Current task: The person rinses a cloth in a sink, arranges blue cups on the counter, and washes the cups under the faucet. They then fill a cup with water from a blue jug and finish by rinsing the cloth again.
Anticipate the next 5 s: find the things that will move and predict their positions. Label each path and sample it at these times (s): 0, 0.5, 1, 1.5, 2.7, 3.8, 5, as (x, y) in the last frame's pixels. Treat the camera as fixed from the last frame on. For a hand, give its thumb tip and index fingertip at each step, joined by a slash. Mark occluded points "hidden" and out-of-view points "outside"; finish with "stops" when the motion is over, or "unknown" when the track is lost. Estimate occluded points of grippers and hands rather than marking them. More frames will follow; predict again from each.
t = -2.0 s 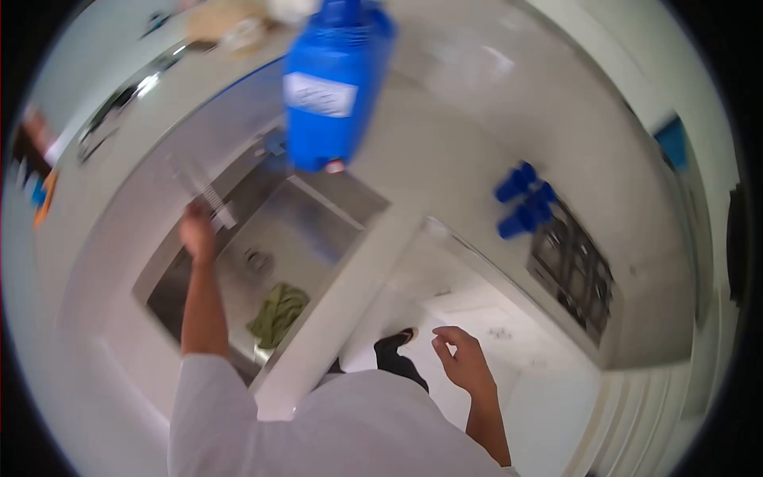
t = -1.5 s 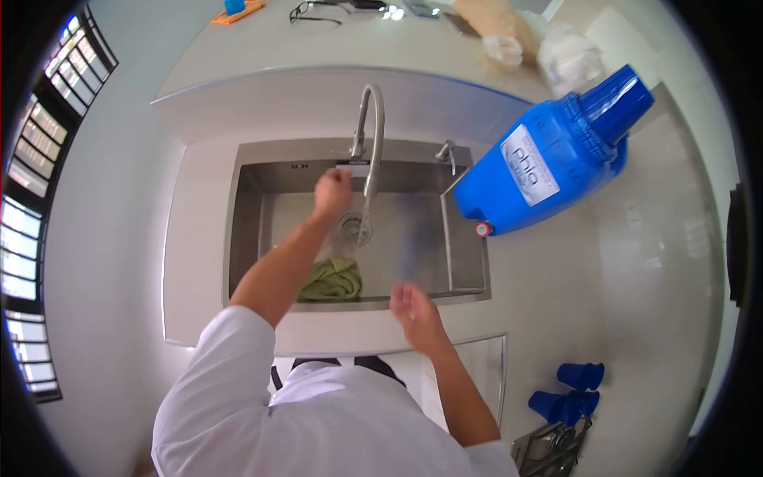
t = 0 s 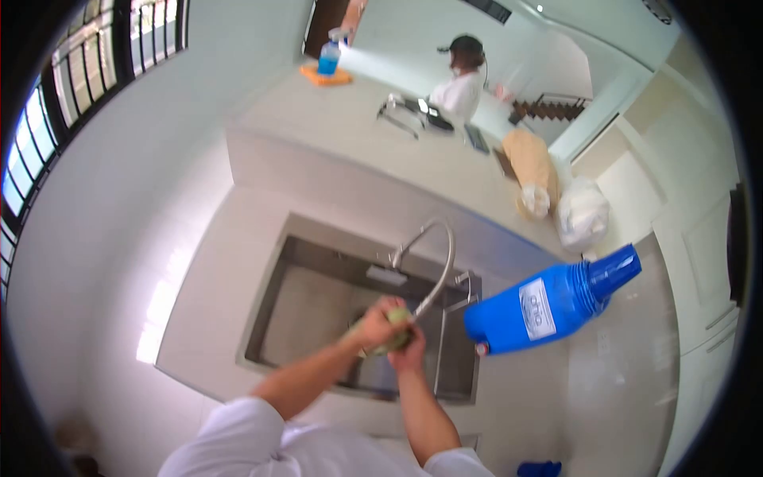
green cloth: (393, 328) (377, 354) (362, 328) (362, 332) (326, 348) stops
blue plastic cup: (535, 472) (535, 472) (535, 472) (535, 472) (525, 439) (402, 336) (415, 328)
left hand: (410, 319)/(403, 308) (407, 336)/(401, 324) (368, 333)/(361, 318) (425, 313)/(407, 314) (398, 374)/(391, 360) (408, 323)/(399, 308) (422, 346)/(417, 319)
right hand: (413, 324)/(400, 314) (400, 324)/(395, 323) (413, 329)/(409, 323) (403, 338)/(397, 333) (517, 453)/(525, 452) (421, 326)/(425, 316) (427, 350)/(404, 348)

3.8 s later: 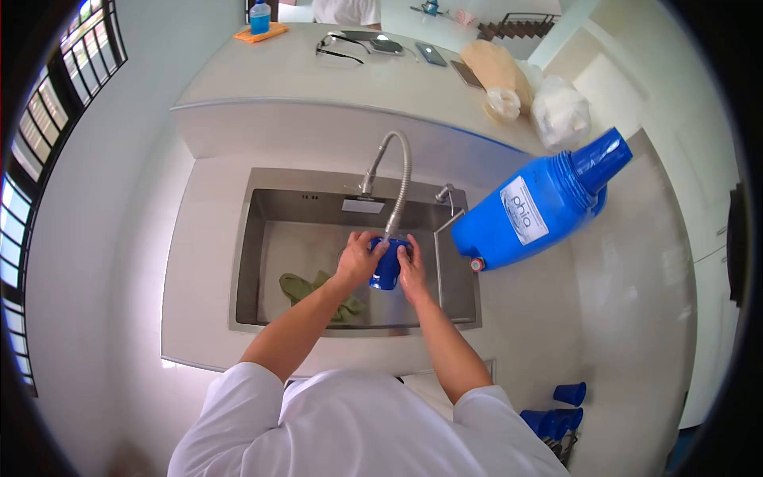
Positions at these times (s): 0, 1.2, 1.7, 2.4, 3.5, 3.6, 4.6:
blue plastic cup: (386, 264) (398, 252) (519, 315) (572, 390) (554, 389) stops
left hand: (386, 247)/(375, 233) (407, 269)/(396, 241) (387, 248)/(380, 241) (384, 233)/(379, 229) (371, 246)/(362, 261) (361, 240)/(356, 252) (378, 251)/(367, 267)
right hand: (401, 248)/(406, 238) (415, 273)/(394, 277) (526, 334)/(541, 323) (568, 386)/(575, 397) (582, 402)/(587, 401) (584, 412)/(589, 411) (549, 435)/(549, 437)

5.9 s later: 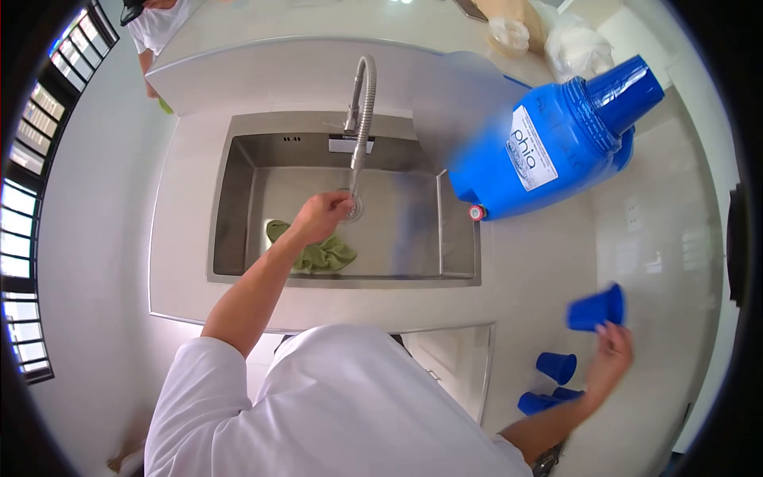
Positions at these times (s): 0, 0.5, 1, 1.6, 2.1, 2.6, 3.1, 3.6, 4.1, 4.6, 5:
blue plastic cup: (597, 309) (336, 182) (336, 196) (377, 207) (353, 191) (353, 172) (363, 185) (353, 198) (383, 197) (299, 243) (431, 229)
left hand: (350, 203)/(347, 202) (271, 203)/(270, 198) (320, 202)/(313, 182) (372, 192)/(371, 188) (334, 186)/(336, 187) (351, 197)/(351, 176) (357, 185)/(355, 178) (343, 197)/(344, 185) (374, 222)/(376, 170) (321, 252)/(307, 226) (432, 248)/(424, 208)
right hand: (603, 329)/(608, 323) (355, 183)/(351, 189) (355, 202)/(360, 201) (380, 197)/(380, 188) (356, 191)/(359, 187) (378, 178)/(374, 180) (377, 185)/(374, 197) (351, 187)/(348, 179) (394, 198)/(386, 207) (443, 222)/(454, 220) (468, 217)/(478, 214)

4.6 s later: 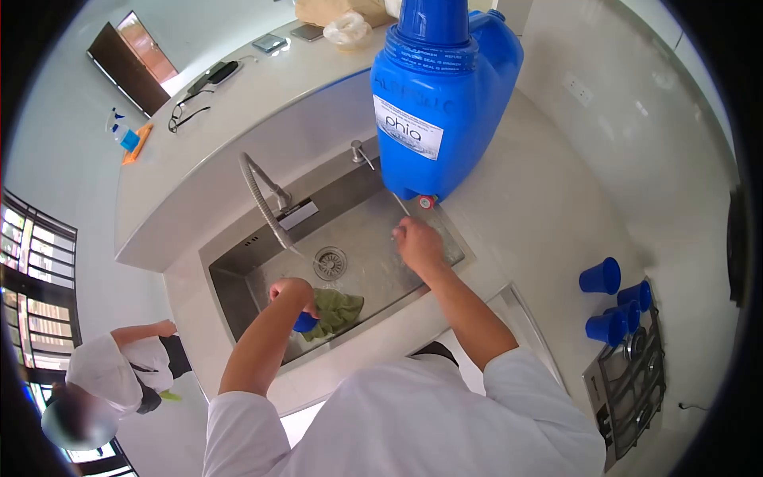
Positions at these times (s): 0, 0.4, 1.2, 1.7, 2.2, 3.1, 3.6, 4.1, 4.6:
blue plastic cup: (304, 318) (394, 241) (412, 220) stops
left hand: (320, 316)/(299, 302) (404, 258)/(379, 229) (418, 237)/(396, 211) (421, 234)/(397, 206) stops
right hand: (397, 232)/(407, 223) (419, 211)/(426, 202) (417, 214)/(414, 202) (418, 216)/(411, 206) (420, 218)/(403, 203) (419, 218)/(386, 193) (408, 245)/(401, 244) (422, 260)/(416, 239) (427, 221)/(404, 199)

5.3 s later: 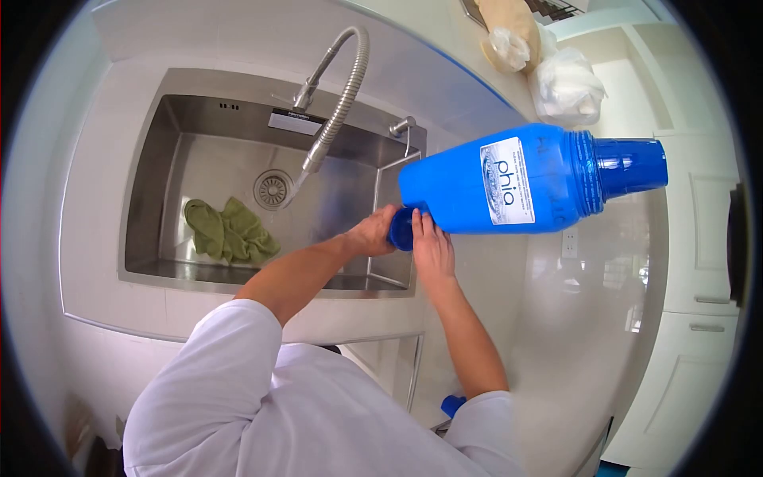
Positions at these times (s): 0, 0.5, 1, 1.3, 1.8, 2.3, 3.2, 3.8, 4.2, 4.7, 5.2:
blue plastic cup: (402, 229) (400, 229) (401, 229) (397, 227) (332, 267) outside (273, 411) (314, 427) (336, 423) (346, 160) (383, 98)
left hand: (398, 246)/(403, 209) (397, 246)/(401, 208) (398, 247)/(401, 209) (392, 246)/(391, 208) (318, 302)/(332, 223) outside outside outside outside outside/(401, 469) outside/(589, 427)
right hand: (420, 236)/(423, 211) (415, 226)/(423, 221) (418, 227)/(428, 216) (412, 227)/(430, 224) (388, 296)/(399, 291) (381, 297)/(389, 293) stops

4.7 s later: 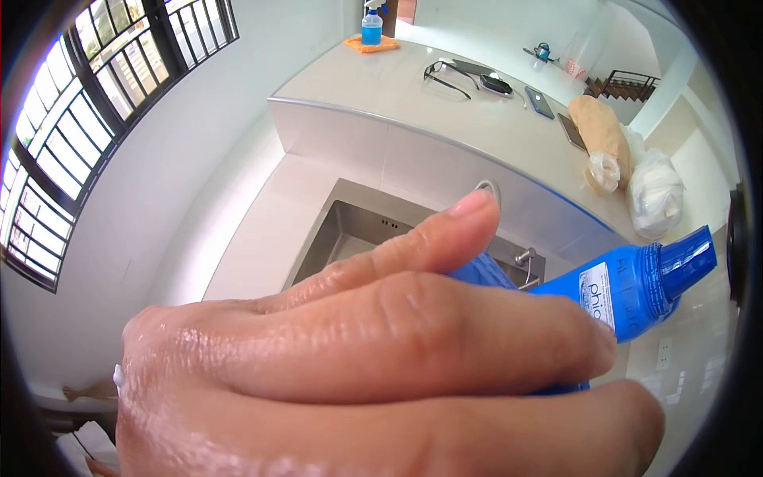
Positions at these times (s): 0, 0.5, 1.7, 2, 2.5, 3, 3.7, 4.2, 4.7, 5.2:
green cloth: (374, 318) (374, 318) (374, 318) (374, 318) (374, 318) (374, 318) (379, 325) (414, 311) (382, 318) (384, 335)
blue plastic cup: (489, 286) (502, 265) (531, 226) (542, 228) (520, 405) (523, 421) (564, 421) (564, 421) hidden hidden
left hand: (508, 408)/(495, 329) (533, 403)/(520, 318) (581, 379)/(570, 261) (585, 369)/(572, 248) (559, 431)/(584, 334) (478, 414)/(500, 389) (381, 312)/(383, 305) (440, 300)/(441, 288) (464, 299)/(458, 300) (424, 315)/(420, 302)
right hand: (486, 399)/(492, 398) (487, 399)/(490, 398) (485, 400)/(491, 399) (481, 402)/(487, 400) (498, 394)/(504, 385) (545, 427)/(548, 417) (581, 437)/(573, 439) (430, 320)/(436, 309) (443, 288)/(426, 288) (426, 303)/(425, 296)

